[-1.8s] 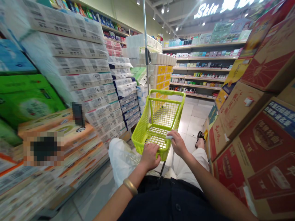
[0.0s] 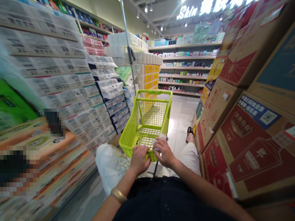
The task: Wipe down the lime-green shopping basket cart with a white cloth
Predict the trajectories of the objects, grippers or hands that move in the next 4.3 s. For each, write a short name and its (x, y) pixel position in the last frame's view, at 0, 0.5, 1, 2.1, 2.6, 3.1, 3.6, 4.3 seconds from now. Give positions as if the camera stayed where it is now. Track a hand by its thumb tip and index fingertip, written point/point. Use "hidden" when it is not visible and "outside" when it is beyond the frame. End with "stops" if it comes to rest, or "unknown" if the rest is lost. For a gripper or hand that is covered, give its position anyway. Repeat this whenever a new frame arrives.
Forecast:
lime-green shopping basket cart: (147, 125) (147, 125) (147, 125) (149, 120) (145, 121) (146, 120) stops
white cloth: (161, 138) (162, 136) (162, 133) (164, 125) (161, 134) (160, 126) (159, 129) (160, 130)
left hand: (149, 157)/(150, 153) (149, 157)/(151, 153) (150, 156)/(151, 153) (149, 151)/(150, 150) unknown
right hand: (155, 148)/(152, 149) (154, 144)/(155, 149) (156, 140)/(154, 142) (164, 125)/(164, 123) (161, 136)/(161, 132) (159, 128)/(161, 127) (157, 129)/(158, 127) (159, 131)/(159, 129)

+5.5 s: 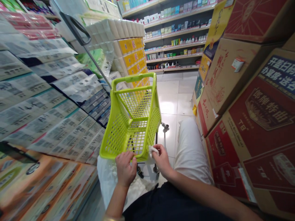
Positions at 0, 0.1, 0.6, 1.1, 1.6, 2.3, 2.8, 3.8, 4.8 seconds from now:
lime-green shopping basket cart: (132, 118) (132, 119) (131, 119) (131, 122) (130, 129) (125, 134) (124, 135) stops
white cloth: (153, 150) (154, 144) (144, 135) (154, 118) (155, 109) (163, 114) (144, 138) (164, 118) (164, 132)
left hand: (134, 156)/(137, 158) (133, 154)/(136, 152) (145, 138)/(141, 132) (149, 148)/(147, 143) (144, 159)/(143, 151) (129, 151)/(130, 148) (137, 137)/(137, 136) (137, 141)/(136, 139) (138, 143)/(136, 139)
right hand: (153, 151)/(153, 148) (154, 146)/(153, 141) (147, 147)/(141, 140) (153, 120)/(153, 117) (154, 110)/(156, 109) (162, 113)/(164, 112) (146, 141)/(139, 137) (163, 123)/(165, 115) (163, 125)/(161, 128)

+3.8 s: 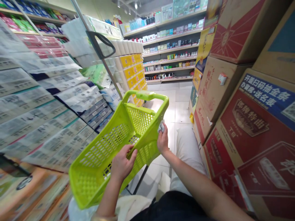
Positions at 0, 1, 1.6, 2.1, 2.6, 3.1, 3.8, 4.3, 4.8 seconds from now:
lime-green shopping basket cart: (124, 146) (122, 147) (123, 146) (123, 147) (125, 149) (123, 152) stops
white cloth: (161, 127) (162, 141) (147, 136) (142, 146) (156, 124) (152, 128) (155, 123) (153, 124) (147, 130)
left hand: (136, 150)/(135, 148) (136, 152)/(135, 148) (137, 153)/(136, 149) (136, 153)/(138, 151) (136, 158)/(137, 153) (132, 159)/(134, 154) stops
right hand: (161, 131)/(163, 124) (161, 134)/(159, 137) (147, 141)/(150, 129) (146, 155)/(137, 148) (158, 129)/(152, 128) (155, 131)/(148, 131) (158, 124)/(151, 124) (157, 126)/(150, 126) (148, 139)/(141, 138)

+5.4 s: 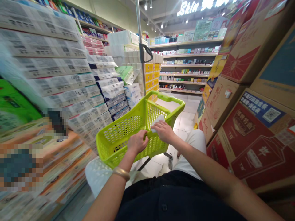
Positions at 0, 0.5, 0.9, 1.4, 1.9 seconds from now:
lime-green shopping basket cart: (138, 130) (140, 130) (141, 130) (150, 127) (158, 122)
white cloth: (157, 123) (169, 114) (170, 115) (186, 111) (197, 108)
left hand: (146, 137)/(147, 133) (147, 136)/(149, 133) (147, 137)/(149, 133) (152, 135)/(154, 132) (149, 127)/(150, 121)
right hand: (156, 130)/(151, 128) (168, 120)/(163, 118) (169, 121)/(163, 120) (186, 114)/(181, 112) (195, 111)/(190, 109)

